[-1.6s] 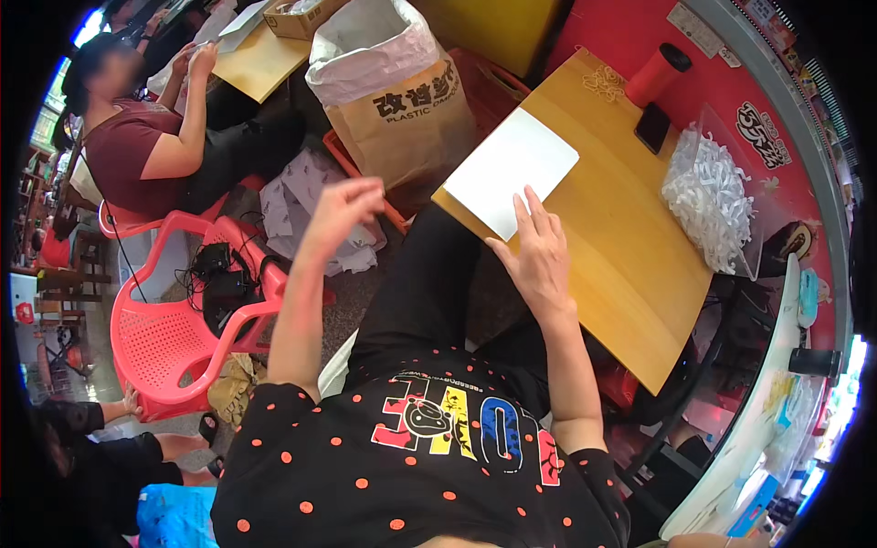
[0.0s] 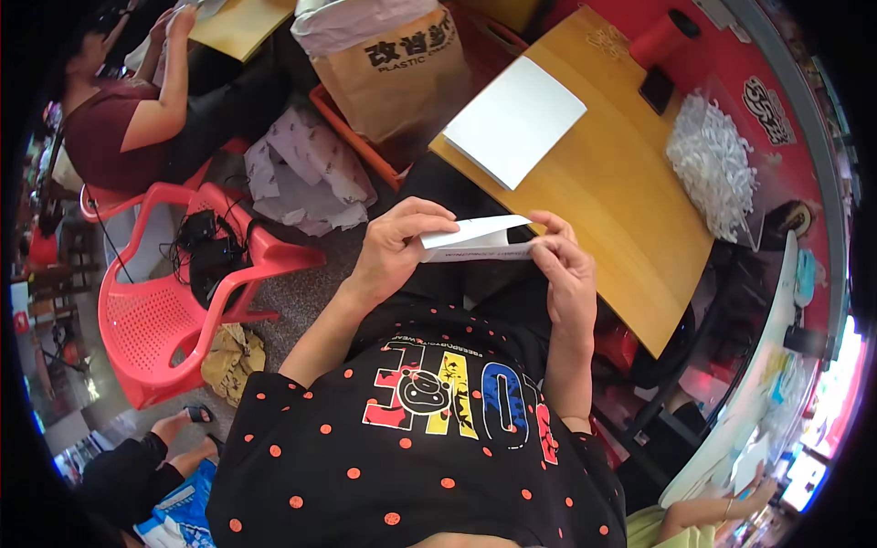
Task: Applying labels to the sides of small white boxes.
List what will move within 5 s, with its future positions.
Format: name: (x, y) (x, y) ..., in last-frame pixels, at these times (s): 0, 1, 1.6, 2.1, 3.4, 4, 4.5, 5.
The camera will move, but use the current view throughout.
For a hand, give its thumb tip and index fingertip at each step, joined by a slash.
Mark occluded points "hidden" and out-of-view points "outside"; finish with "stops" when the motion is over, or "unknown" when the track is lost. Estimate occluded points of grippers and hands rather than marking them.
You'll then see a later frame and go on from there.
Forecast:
umbrella-printed paper sleeve: (477, 238) (486, 229) (480, 227) (481, 231) (478, 217) (485, 217) stops
left hand: (426, 238)/(453, 229) (453, 248)/(463, 245) (454, 239)/(463, 232) (455, 237)/(467, 232) (466, 236)/(476, 223) (466, 240)/(473, 223) (472, 236)/(480, 221) (466, 240)/(472, 221)
right hand: (531, 252)/(527, 250) (523, 240)/(524, 235) (517, 239)/(516, 236) (518, 238)/(519, 238) (520, 246)/(526, 237) (514, 250)/(519, 242) (522, 243)/(528, 239) (544, 233)/(545, 227)

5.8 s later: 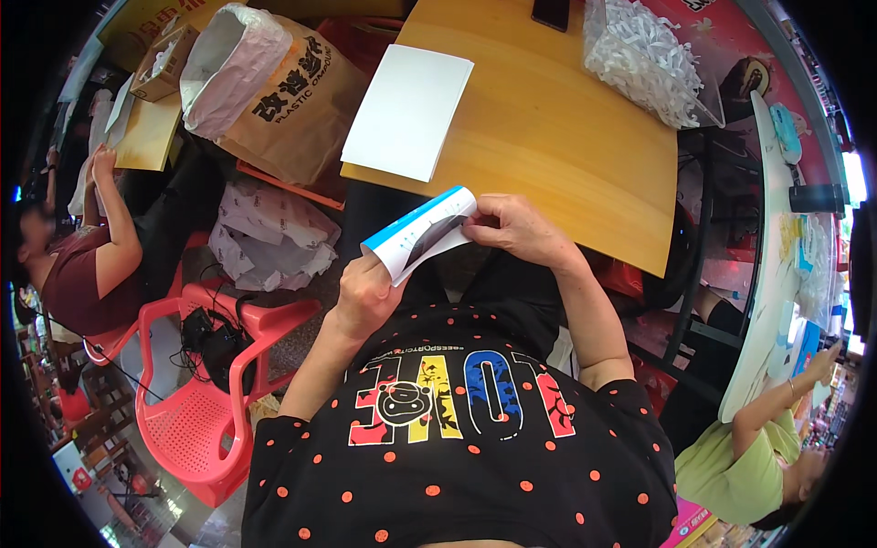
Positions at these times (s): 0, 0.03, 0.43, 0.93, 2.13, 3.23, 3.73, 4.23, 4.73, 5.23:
umbrella-printed paper sleeve: (419, 234) (420, 235) (406, 232) (413, 241) (408, 243) (420, 224) (414, 204) (414, 213) (429, 210) (423, 218)
left hand: (409, 261)/(412, 244) (408, 262)/(412, 245) (396, 262)/(398, 244) (399, 268)/(402, 251) (395, 268)/(399, 252) (402, 243)/(413, 228) (396, 215)/(409, 206) (400, 223)/(412, 214) (414, 220)/(423, 216) (382, 234)/(388, 243)
right hand: (467, 229)/(471, 227) (466, 228)/(471, 228) (481, 222)/(481, 222) (463, 234)/(465, 231) (468, 252)/(470, 251) (697, 59)/(714, 54) (470, 204)/(477, 193) (472, 202)/(471, 191) (448, 214)/(451, 198) (466, 224)/(470, 237)

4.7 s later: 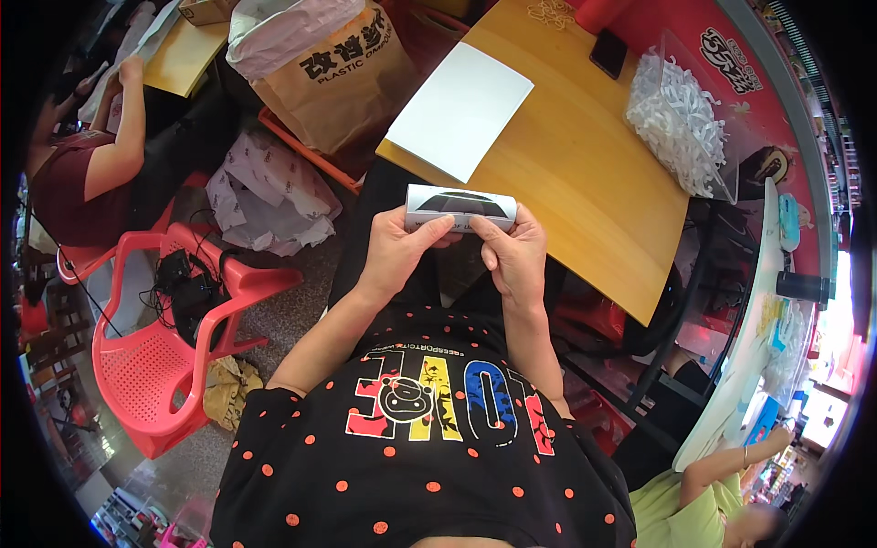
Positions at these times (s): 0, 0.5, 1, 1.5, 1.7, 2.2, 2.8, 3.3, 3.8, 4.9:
umbrella-printed paper sleeve: (460, 210) (450, 216) (351, 144) hidden hidden hidden hidden hidden hidden hidden
umbrella-printed paper sleeve: (460, 111) (460, 111) (460, 111) (460, 111) (460, 111) (430, 153) (450, 242) (463, 232) (456, 229) (444, 229)
left hand: (445, 216)/(452, 215) (407, 221)/(410, 232) (301, 152)/(301, 166) (278, 71)/(283, 65) (323, 177)/(329, 170) (344, 173)/(394, 181) (424, 270)/(444, 264) (409, 247)/(423, 238) (413, 245)/(437, 231) (415, 233)/(429, 230)
right hand: (478, 219)/(483, 204) (489, 233)/(489, 246) (500, 226)/(486, 222) (473, 197)/(485, 168) (462, 180)/(469, 151) (485, 215)/(477, 190) (499, 239)/(493, 238) (506, 238)/(507, 232) (497, 235)/(506, 237) (487, 234)/(488, 231)

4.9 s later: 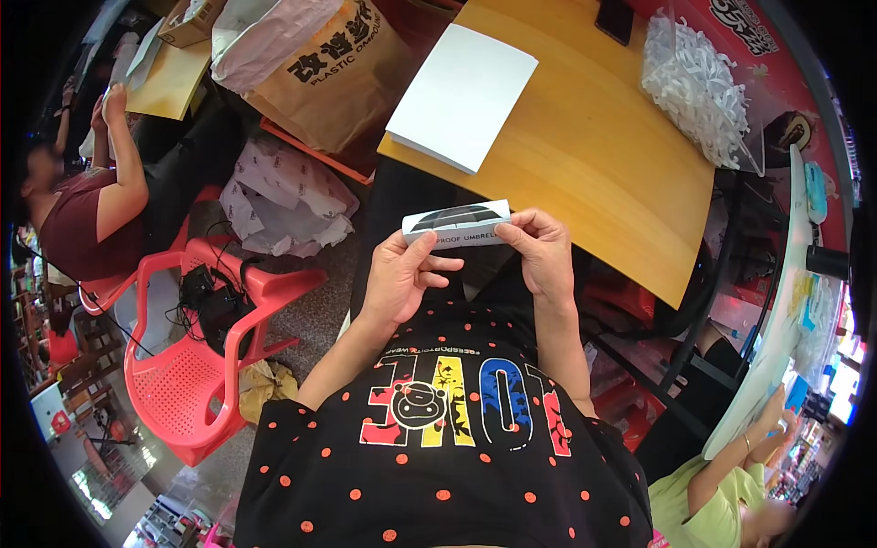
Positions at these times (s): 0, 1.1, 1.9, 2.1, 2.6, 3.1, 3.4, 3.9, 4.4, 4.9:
umbrella-printed paper sleeve: (456, 226) (457, 229) (457, 233) (457, 231) (450, 225) (455, 225) (479, 212) (498, 201) (493, 199) (487, 199)
left hand: (426, 233)/(441, 227) (433, 235)/(453, 230) (432, 237)/(450, 229) (435, 235)/(452, 226) (441, 237)/(453, 227) (450, 246)/(453, 227) (472, 233)/(474, 215) (482, 226)/(486, 208) (469, 222)/(475, 207) (467, 220)/(472, 206)
right hand: (502, 228)/(504, 225) (504, 227)/(507, 221) (500, 230)/(495, 222) (501, 229)/(496, 220) (495, 229)/(496, 214) (514, 239)/(516, 237) (530, 229)/(533, 227) (535, 228)/(543, 224) (522, 225)/(536, 223) (522, 219)/(531, 214)

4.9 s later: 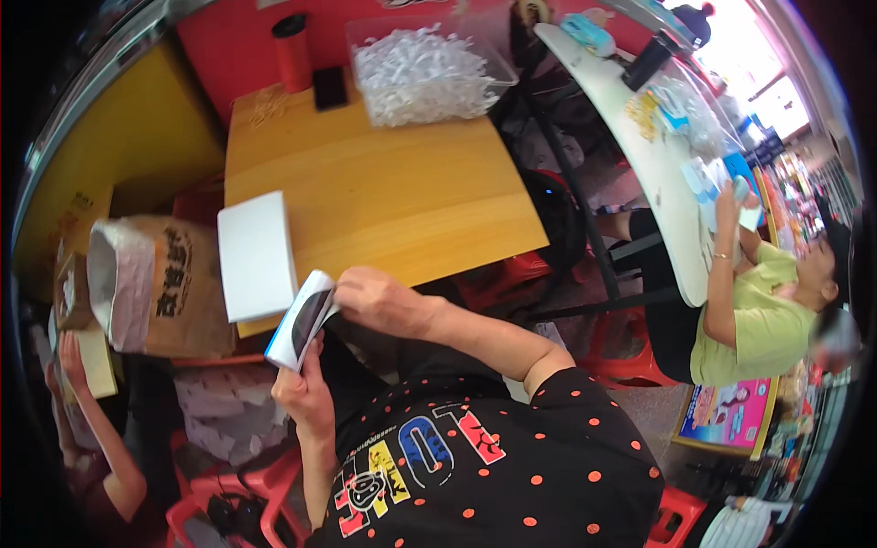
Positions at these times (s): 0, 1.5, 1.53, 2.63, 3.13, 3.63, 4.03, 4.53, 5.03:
left hand: (310, 341)/(308, 330) (326, 353)/(318, 341) (326, 353)/(317, 341) (321, 352)/(313, 341) (324, 352)/(312, 341) (320, 350)/(310, 340) (323, 343)/(313, 334) stops
right hand: (348, 308)/(347, 301) (358, 305)/(362, 304) (357, 305)/(362, 304) (353, 305)/(358, 305) (350, 306)/(358, 305) (357, 305)/(357, 294) (358, 307)/(353, 305) (361, 310)/(361, 307) (361, 303)/(365, 295)

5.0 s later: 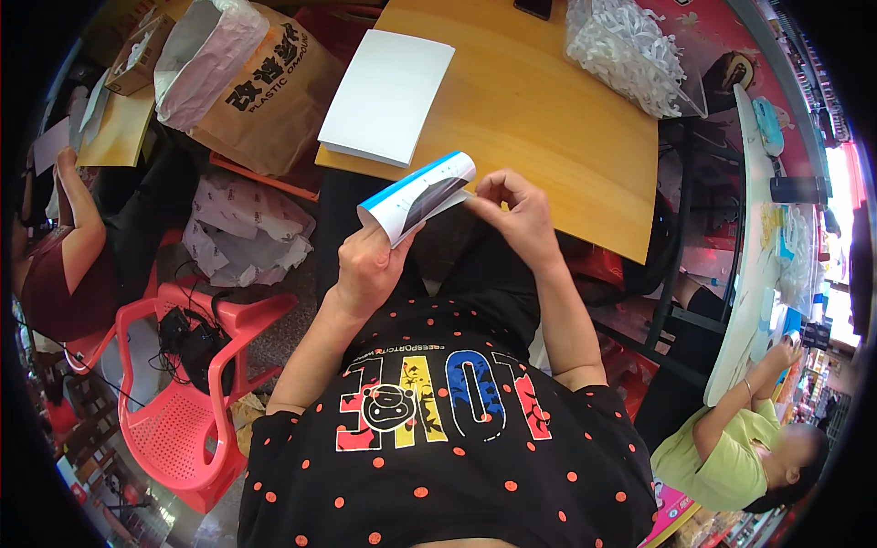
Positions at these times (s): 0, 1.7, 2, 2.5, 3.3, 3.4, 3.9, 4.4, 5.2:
umbrella-printed paper sleeve: (417, 197) (423, 204) (427, 204) (428, 202) (421, 178) (422, 181) (426, 192) (433, 197) (161, 95)
white adhesive backing strip: hidden hidden (442, 237) (579, 23) hidden hidden hidden hidden hidden
left hand: (417, 226)/(414, 207) (418, 230)/(418, 212) (420, 234)/(421, 212) (415, 225)/(424, 205) (399, 185)/(414, 178) (400, 188)/(415, 181) (409, 201)/(419, 191) (416, 204)/(422, 200) (130, 141)/(145, 148)
right hand: (473, 202)/(482, 197) (477, 209)/(481, 207) (454, 250)/(462, 246) (649, 55)/(646, 53) (479, 181)/(488, 178) (480, 177)/(486, 179) (453, 196)/(451, 181) (472, 196)/(460, 196) (474, 210)/(460, 208)

